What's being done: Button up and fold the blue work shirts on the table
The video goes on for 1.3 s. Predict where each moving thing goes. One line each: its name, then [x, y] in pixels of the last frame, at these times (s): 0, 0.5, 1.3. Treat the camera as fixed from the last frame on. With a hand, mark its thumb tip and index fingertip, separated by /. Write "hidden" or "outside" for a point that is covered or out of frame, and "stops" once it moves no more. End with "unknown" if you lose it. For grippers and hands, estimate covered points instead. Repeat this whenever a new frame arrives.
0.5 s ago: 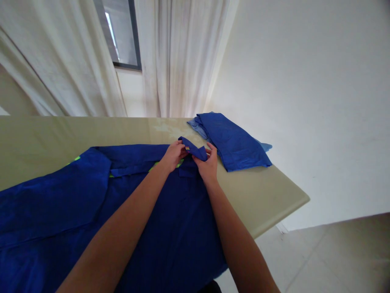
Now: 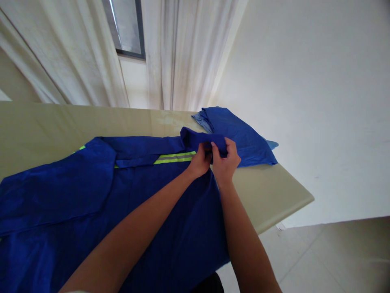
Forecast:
blue work shirt with neon reflective stripes: [121, 202] [121, 206] [112, 213]
right hand: [215, 145]/[219, 138] [179, 174]/[178, 173] [203, 152]/[204, 154]

